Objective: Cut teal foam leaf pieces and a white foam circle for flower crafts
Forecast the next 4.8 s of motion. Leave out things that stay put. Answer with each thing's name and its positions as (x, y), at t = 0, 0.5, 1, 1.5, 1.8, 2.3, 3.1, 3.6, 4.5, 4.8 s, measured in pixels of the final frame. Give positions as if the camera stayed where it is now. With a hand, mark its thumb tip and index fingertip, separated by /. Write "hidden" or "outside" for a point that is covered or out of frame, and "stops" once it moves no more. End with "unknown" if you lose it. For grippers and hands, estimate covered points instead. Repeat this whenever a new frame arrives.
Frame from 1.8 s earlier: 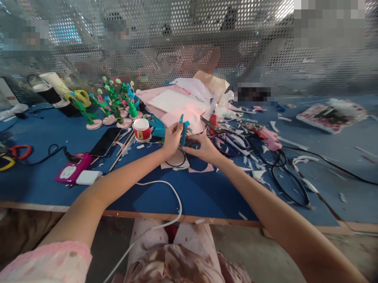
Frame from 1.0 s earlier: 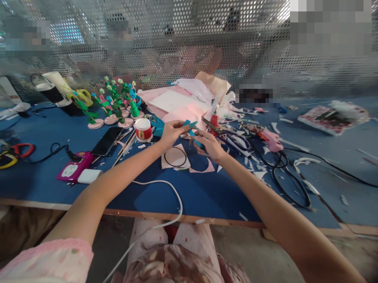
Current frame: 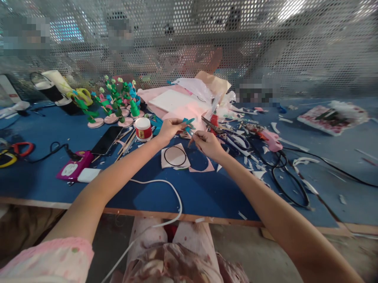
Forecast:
teal ribbon strip: (190, 125) (190, 127) (195, 137) (197, 142) (195, 143) (191, 146) (194, 142) (197, 138) (197, 126) (199, 125)
left hand: (191, 123)/(187, 125) (191, 125)/(187, 124) (195, 132)/(190, 118) (197, 143)/(198, 119) (197, 143)/(199, 126) (192, 148)/(198, 132) (194, 142)/(193, 142) (199, 140)/(193, 139) (199, 120)/(191, 127) (204, 122)/(193, 133)
right hand: (189, 135)/(190, 144) (189, 137)/(190, 145) (205, 123)/(202, 134) (194, 131)/(200, 140) (193, 132)/(200, 140) (189, 139)/(198, 145) (198, 130)/(201, 138) (206, 125)/(202, 136) (205, 123)/(207, 132) (203, 126)/(205, 134)

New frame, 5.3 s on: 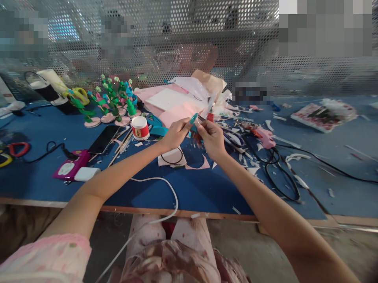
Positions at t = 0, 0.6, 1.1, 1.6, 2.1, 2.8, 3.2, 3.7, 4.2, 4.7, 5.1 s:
teal ribbon strip: (193, 123) (195, 126) (194, 133) (203, 130) (200, 132) (199, 134) (198, 136) (196, 137) (195, 141) (196, 138) (198, 136)
left hand: (196, 120)/(193, 131) (197, 119)/(191, 131) (190, 122)/(188, 131) (194, 121)/(191, 131) (196, 129)/(207, 119) (199, 125)/(195, 128) (199, 131)/(192, 126) (196, 138)/(196, 129) (191, 139)/(196, 129) (194, 137)/(194, 134) (197, 131)/(193, 129)
right hand: (198, 123)/(199, 133) (208, 119)/(203, 132) (196, 127)/(199, 117) (198, 123)/(200, 131) (190, 131)/(193, 140) (190, 134)/(192, 145) (184, 138)/(191, 150) (189, 140)/(189, 148) (191, 142)/(188, 142) (189, 140)/(191, 141) (183, 149)/(189, 143)

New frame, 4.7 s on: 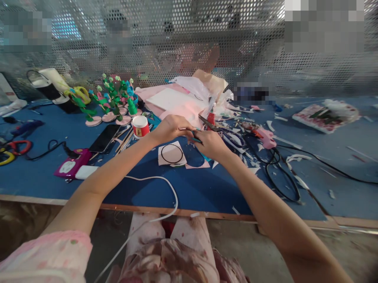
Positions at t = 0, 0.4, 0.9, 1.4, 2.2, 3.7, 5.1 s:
teal ribbon strip: (196, 138) (198, 136) (199, 136) (198, 132) (198, 133) (201, 129) (198, 135)
left hand: (194, 136)/(195, 134) (197, 130)/(193, 129) (198, 128)/(193, 129) (198, 122)/(191, 124) (199, 122)/(198, 116) (191, 118)/(197, 128) (191, 128)/(186, 133)
right hand: (189, 140)/(191, 141) (183, 149)/(190, 143) (182, 147)/(190, 147) (184, 140)/(189, 143) (197, 134)/(200, 128) (192, 133)/(196, 134) (190, 126)/(195, 134)

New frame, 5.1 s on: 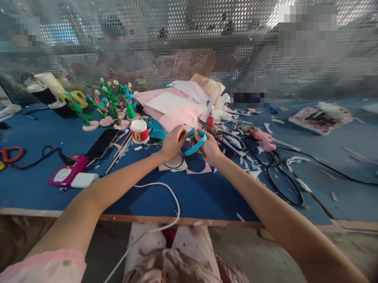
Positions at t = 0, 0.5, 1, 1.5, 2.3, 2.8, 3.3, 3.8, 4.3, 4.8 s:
teal ribbon strip: (198, 140) (195, 144) (199, 147) (201, 145) (201, 146) (196, 144) (201, 147) (200, 144) (206, 140) (202, 142)
left hand: (191, 134)/(186, 138) (193, 137)/(187, 144) (192, 133)/(187, 141) (192, 141)/(194, 129) (193, 141)/(195, 133) (193, 136)/(187, 144) (193, 140)/(191, 140) (191, 143)/(192, 140) (192, 142)/(194, 134) (194, 137)/(196, 138)

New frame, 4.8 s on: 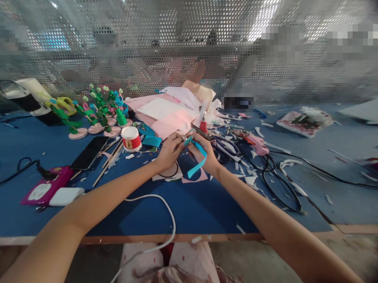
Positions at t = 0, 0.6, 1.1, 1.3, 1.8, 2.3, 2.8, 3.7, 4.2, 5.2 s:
teal ribbon strip: (196, 148) (197, 144) (197, 144) (196, 144) (203, 140) (203, 144) (203, 140) (196, 144) (202, 146) (198, 144)
left hand: (187, 142)/(190, 144) (186, 141)/(187, 130) (185, 142)/(189, 131) (185, 142)/(188, 130) (188, 147)/(193, 145) (186, 148)/(188, 130) (185, 145)/(189, 137) (186, 149)/(193, 136) (189, 149)/(193, 134) (188, 144)/(187, 134)
right hand: (184, 143)/(189, 147) (190, 136)/(194, 146) (189, 137)/(190, 146) (190, 137)/(190, 147) (184, 142)/(191, 143) (184, 141)/(191, 148) (188, 136)/(189, 143) (186, 140)/(192, 149) (197, 135)/(185, 145) (188, 139)/(188, 147)

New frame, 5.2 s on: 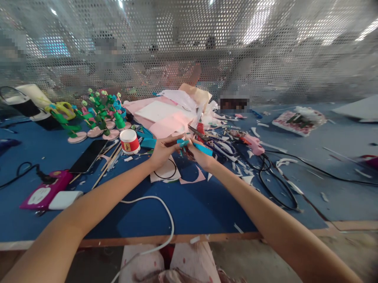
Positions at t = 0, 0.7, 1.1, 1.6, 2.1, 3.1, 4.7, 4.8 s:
teal ribbon strip: (195, 145) (195, 146) (195, 146) (193, 144) (194, 144) (193, 144) (185, 142) (185, 142)
left hand: (185, 145)/(185, 136) (188, 148)/(190, 146) (186, 146)/(188, 146) (184, 143)/(186, 137) (184, 144)/(188, 139) (188, 149)/(189, 143) (180, 140)/(185, 133) (180, 140)/(184, 133)

